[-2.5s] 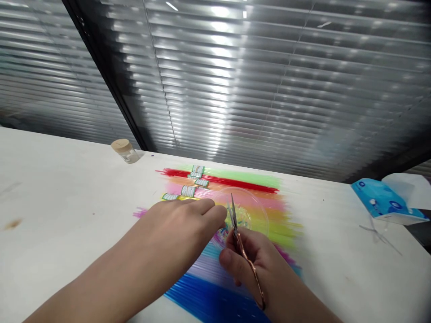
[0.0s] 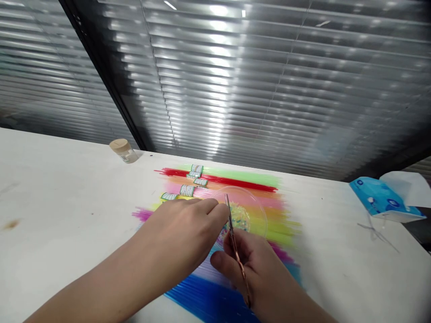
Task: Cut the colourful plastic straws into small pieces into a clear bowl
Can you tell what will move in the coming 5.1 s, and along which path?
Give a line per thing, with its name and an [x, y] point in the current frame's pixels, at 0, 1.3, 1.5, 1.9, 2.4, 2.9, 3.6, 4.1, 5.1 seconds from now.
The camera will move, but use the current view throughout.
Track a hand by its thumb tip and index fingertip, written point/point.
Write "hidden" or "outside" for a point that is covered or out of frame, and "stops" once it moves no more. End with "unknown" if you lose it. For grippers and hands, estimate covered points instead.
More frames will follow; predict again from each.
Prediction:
rose-gold scissors: [235, 249] [341, 213] [326, 206] [297, 211] [299, 221] [294, 219] [292, 220] [290, 220] [281, 223]
left hand: [200, 226]/[209, 238] [232, 206]/[227, 215] [228, 208]/[225, 216] [226, 210]/[226, 217] [222, 221]/[244, 224] [231, 211]/[230, 223] [223, 207]/[251, 203] [229, 214]/[246, 221] [218, 218]/[231, 217]
right hand: [199, 255]/[229, 267] [310, 203]/[316, 231] [299, 200]/[310, 227] [275, 205]/[284, 224] [281, 213]/[282, 227] [277, 213]/[278, 226] [275, 214]/[276, 227] [273, 215]/[276, 228] [262, 221]/[269, 233]

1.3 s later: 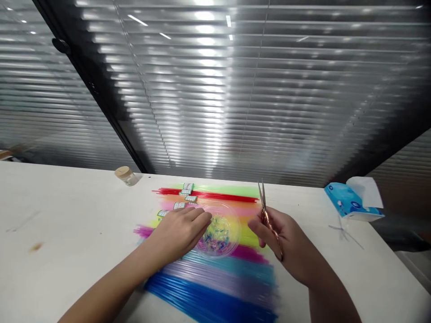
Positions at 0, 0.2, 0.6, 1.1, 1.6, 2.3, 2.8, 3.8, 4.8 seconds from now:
rose-gold scissors: [267, 221] [263, 216] [252, 220] [262, 228] [261, 226] [261, 227] [260, 228] [252, 231] [250, 232]
left hand: [206, 220]/[205, 227] [206, 221]/[205, 228] [205, 223]/[208, 229] [207, 232]/[227, 233] [215, 223]/[215, 234] [206, 220]/[231, 215] [212, 226]/[227, 231] [204, 230]/[216, 229] [226, 240]/[227, 241]
right hand: [244, 216]/[258, 234] [243, 214]/[257, 232] [236, 217]/[246, 231] [247, 223]/[253, 233] [247, 222]/[252, 233] [247, 224]/[251, 234] [245, 224]/[251, 235] [237, 230]/[244, 240] [236, 231]/[243, 241]

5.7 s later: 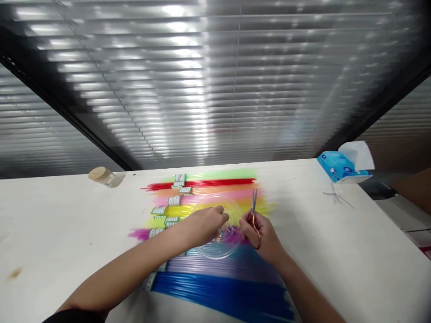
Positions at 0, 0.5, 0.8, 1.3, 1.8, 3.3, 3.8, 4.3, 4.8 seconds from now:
rose-gold scissors: [254, 218] [254, 217] [254, 218] [254, 217] [254, 217] [254, 218] [255, 217] [269, 209] [274, 209]
clear plastic bowl of straw pieces: [219, 228] [219, 228] [219, 228] [219, 228] [219, 228] [219, 223] [221, 221] [234, 205] [238, 199]
left hand: [213, 232]/[221, 228] [213, 217]/[217, 223] [210, 235]/[225, 246] [205, 221]/[212, 225] [214, 231]/[231, 234] [209, 225]/[229, 217] [208, 217]/[219, 223] [204, 246]/[201, 254] [224, 302]/[230, 296]
right hand: [237, 223]/[245, 228] [237, 219]/[245, 228] [237, 218]/[244, 228] [237, 217]/[245, 228] [238, 218]/[244, 228] [239, 214]/[244, 227] [239, 214]/[244, 226] [252, 206]/[258, 216] [260, 201]/[265, 213]

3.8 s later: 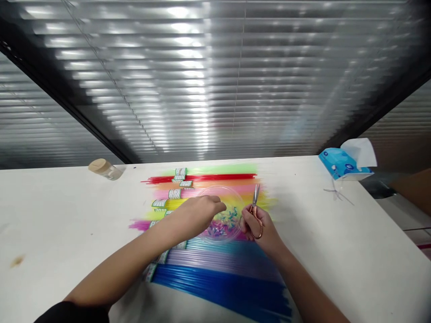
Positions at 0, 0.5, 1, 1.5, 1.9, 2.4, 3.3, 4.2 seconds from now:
rose-gold scissors: [255, 211] [269, 203] [275, 204] [277, 205] [275, 206] stops
clear plastic bowl of straw pieces: [222, 214] [235, 198] [240, 193] [244, 192] [239, 195] [237, 196] stops
single red plastic straw: hidden hidden hidden hidden hidden hidden [194, 179] [166, 182]
left hand: [209, 210]/[219, 217] [203, 238]/[200, 245] [222, 292]/[229, 287] [201, 210]/[204, 211] [153, 181]/[159, 181] [146, 184]/[152, 183] [132, 184]/[137, 185] [95, 197]/[101, 193]
right hand: [239, 208]/[244, 220] [253, 199]/[258, 210] [260, 195]/[265, 207] [263, 196]/[269, 211] [258, 200]/[266, 214] [256, 201]/[263, 214] stops

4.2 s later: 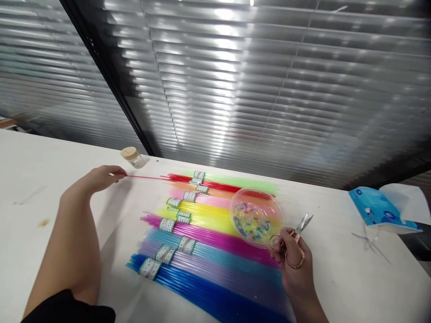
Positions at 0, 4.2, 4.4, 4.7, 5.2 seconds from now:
rose-gold scissors: [296, 238] [290, 237] [288, 237] [287, 236] [278, 237]
clear plastic bowl of straw pieces: [257, 217] [254, 216] [252, 216] [252, 216] [244, 213]
single red plastic straw: [182, 180] hidden hidden [131, 179] [138, 196]
right hand: [276, 226]/[283, 241] [271, 226]/[279, 242] [270, 226]/[276, 241] [270, 226]/[275, 240] [264, 229]/[261, 237]

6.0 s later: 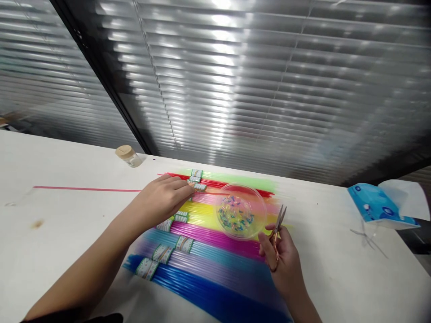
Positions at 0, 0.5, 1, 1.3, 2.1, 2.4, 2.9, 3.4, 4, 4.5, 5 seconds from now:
rose-gold scissors: [275, 235] [256, 248] [254, 248] [255, 248] [254, 247] [253, 249] [253, 252] [252, 251] [253, 249] [251, 254] [251, 253]
single red plastic straw: [133, 191] [151, 203] [161, 215] [159, 222] [154, 230] [153, 231] [155, 235] [155, 234] [157, 234] [157, 237] [159, 237]
left hand: [189, 191]/[192, 197] [202, 203]/[202, 208] [210, 216]/[208, 224] [210, 216]/[210, 227] [210, 218]/[205, 229] [209, 219]/[204, 230] [213, 224]/[209, 236] [212, 226]/[210, 236] [216, 223]/[208, 234] [214, 228]/[212, 239] [217, 230]/[215, 237]
right hand: [260, 230]/[264, 231] [247, 252]/[246, 260] [244, 252]/[242, 262] [243, 250]/[244, 261] [242, 248]/[246, 262] [243, 250]/[245, 263] [242, 249]/[243, 263] [240, 249]/[244, 263] [243, 251]/[244, 265] [238, 254]/[242, 268] [237, 254]/[242, 268]

